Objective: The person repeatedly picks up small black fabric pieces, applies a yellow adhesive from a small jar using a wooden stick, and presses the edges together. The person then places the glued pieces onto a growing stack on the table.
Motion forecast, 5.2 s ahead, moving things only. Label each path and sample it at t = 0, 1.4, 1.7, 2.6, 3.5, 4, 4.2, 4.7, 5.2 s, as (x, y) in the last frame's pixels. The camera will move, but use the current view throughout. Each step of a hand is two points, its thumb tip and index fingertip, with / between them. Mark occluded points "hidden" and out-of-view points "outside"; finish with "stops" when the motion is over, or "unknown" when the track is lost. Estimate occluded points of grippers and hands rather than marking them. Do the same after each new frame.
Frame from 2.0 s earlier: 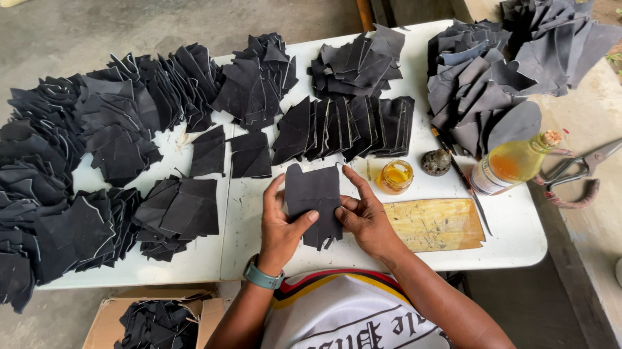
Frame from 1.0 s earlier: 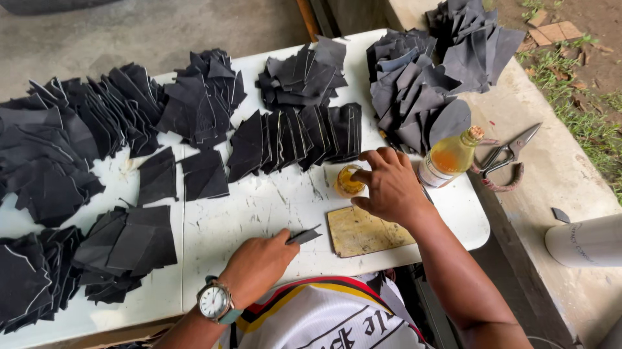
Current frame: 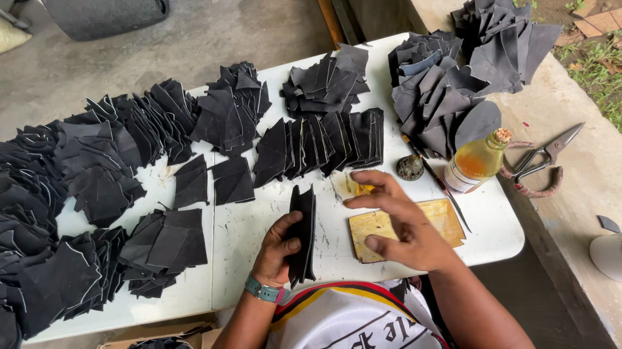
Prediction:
stack of black fabric pieces: (302, 233) (302, 243) (302, 239) (294, 234) (313, 225) (311, 228) (310, 223) (299, 220) (300, 223)
left hand: (299, 243)/(301, 216) (297, 251)/(303, 223) (295, 250)/(301, 222) (289, 244)/(290, 218) (310, 231)/(310, 205) (308, 234)/(310, 209) (305, 230)/(306, 205) (298, 225)/(295, 202) (298, 229)/(296, 212)
right hand: (372, 245)/(350, 209) (341, 240)/(322, 200) (335, 263)/(314, 231) (374, 210)/(372, 182) (359, 278)/(336, 238) (345, 234)/(331, 190) (343, 263)/(323, 239) (349, 248)/(346, 218) (383, 201)/(376, 185)

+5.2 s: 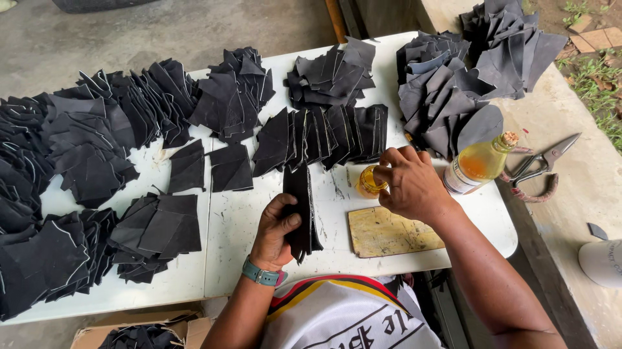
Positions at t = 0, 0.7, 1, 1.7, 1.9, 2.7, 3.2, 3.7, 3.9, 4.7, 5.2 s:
stack of black fabric pieces: (299, 211) (298, 211) (295, 207) (290, 210) (293, 210) (289, 215) (294, 219) (300, 220) (296, 218) (300, 222) (300, 238)
left hand: (298, 218)/(295, 200) (298, 227)/(294, 195) (295, 224)/(291, 193) (288, 221)/(284, 193) (292, 225)/(288, 198) (287, 226)/(283, 199) (294, 233)/(290, 205) (300, 235)/(294, 207) (297, 231)/(292, 204) (296, 233)/(296, 209) (294, 246)/(296, 223)
right hand: (383, 193)/(378, 178) (342, 262)/(321, 214) (336, 270)/(318, 236) (336, 286)/(313, 249) (332, 284)/(314, 247) (338, 295)/(323, 259) (330, 278)/(319, 241) (335, 276)/(326, 235) (332, 279)/(320, 243) (328, 259)/(314, 223) (332, 245)/(323, 208)

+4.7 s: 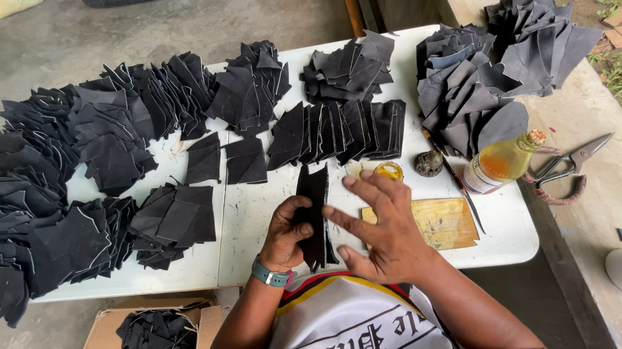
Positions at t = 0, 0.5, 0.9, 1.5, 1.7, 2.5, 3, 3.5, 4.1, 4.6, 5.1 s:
stack of black fabric pieces: (314, 215) (314, 231) (316, 231) (315, 227) (313, 222) (315, 221) (263, 213) (294, 208) (335, 201) (332, 195) (332, 195)
stack of black fabric pieces: (189, 214) (189, 214) (189, 214) (189, 214) (189, 214) (189, 214) (189, 214) (189, 214) (189, 214) (189, 214) (216, 220)
left hand: (309, 226)/(309, 203) (307, 239)/(309, 216) (309, 237)/(313, 212) (308, 230)/(312, 205) (307, 225)/(309, 202) (311, 225)/(312, 202) (261, 218)/(258, 199) (295, 212)/(293, 190) (339, 205)/(321, 171) (233, 212)/(203, 191) (203, 229)/(201, 222)
right hand: (340, 252)/(327, 216) (344, 238)/(336, 201) (347, 227)/(339, 192) (343, 242)/(330, 209) (339, 264)/(326, 231) (343, 265)/(331, 224) (346, 235)/(343, 191) (362, 224)/(366, 185) (387, 215)/(393, 174) (362, 216)/(369, 174) (270, 234)/(264, 179)

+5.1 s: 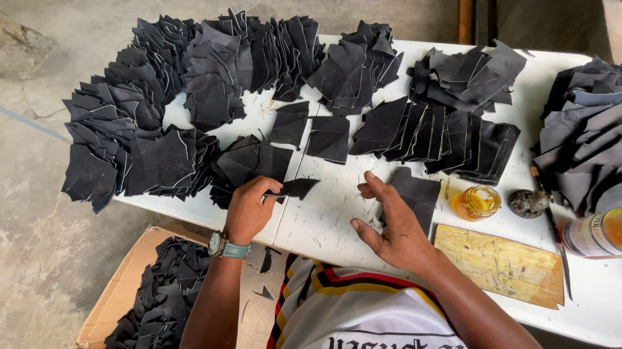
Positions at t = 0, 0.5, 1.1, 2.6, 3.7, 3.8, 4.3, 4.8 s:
stack of black fabric pieces: (290, 189) (277, 172) (288, 175) (358, 205) (352, 204) (354, 204) (413, 214) (422, 215)
left hand: (274, 193)/(275, 186) (277, 175)/(263, 155) (286, 178)/(276, 158) (329, 211)/(336, 203) (330, 204)/(333, 203) (336, 205)/(338, 200) (414, 223)/(422, 209) (421, 218)/(430, 203)
right hand: (350, 222)/(365, 167) (348, 223)/(363, 168) (349, 223)/(364, 167) (370, 214)/(365, 166) (450, 219)/(460, 191) (472, 220)/(485, 197) (468, 226)/(475, 208) (505, 264)/(505, 217)

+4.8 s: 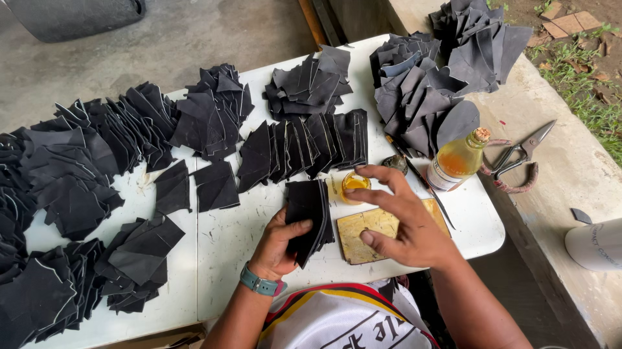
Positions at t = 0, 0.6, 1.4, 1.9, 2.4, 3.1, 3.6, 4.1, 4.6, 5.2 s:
stack of black fabric pieces: (306, 219) (306, 223) (296, 220) (308, 219) (302, 217) (297, 214) (291, 213) (294, 212) (295, 212) (289, 209)
left hand: (309, 221)/(313, 204) (310, 225)/(313, 208) (300, 222)/(303, 208) (310, 220)/(315, 208) (305, 220)/(309, 205) (299, 216)/(304, 204) (294, 215)/(297, 204) (295, 215)/(298, 205) (298, 219)/(299, 204) (294, 217)/(295, 201)
right hand: (364, 237)/(351, 197) (344, 241)/(332, 207) (366, 212)/(358, 186) (351, 248)/(332, 207) (344, 248)/(329, 206) (332, 274)/(317, 239) (356, 214)/(355, 192) (364, 199)/(354, 186) (337, 251)/(321, 206) (328, 284)/(310, 248)

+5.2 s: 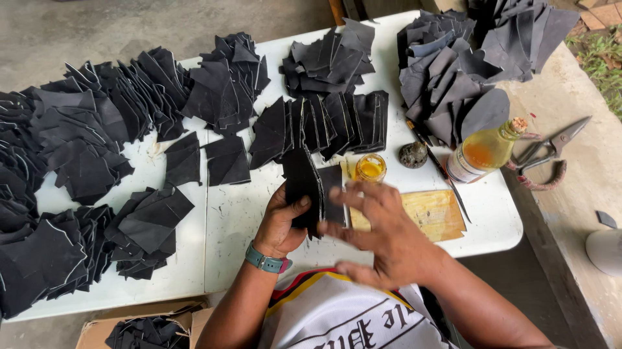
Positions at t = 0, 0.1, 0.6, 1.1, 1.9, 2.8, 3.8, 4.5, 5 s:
stack of black fabric pieces: (303, 190) (302, 189) (305, 205) (305, 207) (308, 227) (306, 219) (306, 224) (283, 212) (273, 207)
left hand: (308, 198)/(309, 183) (305, 197)/(307, 181) (307, 212)/(310, 194) (307, 212)/(311, 194) (309, 235)/(320, 212) (308, 223)/(315, 200) (307, 228)/(317, 206) (286, 217)/(290, 192) (273, 208)/(268, 195)
right hand: (342, 268)/(326, 232) (345, 291)/(329, 258) (336, 251)/(326, 211) (333, 277)/(320, 234) (349, 221)/(339, 177) (338, 252)/(321, 211) (339, 224)/(331, 188) (321, 294)/(303, 264) (317, 224)/(306, 166)

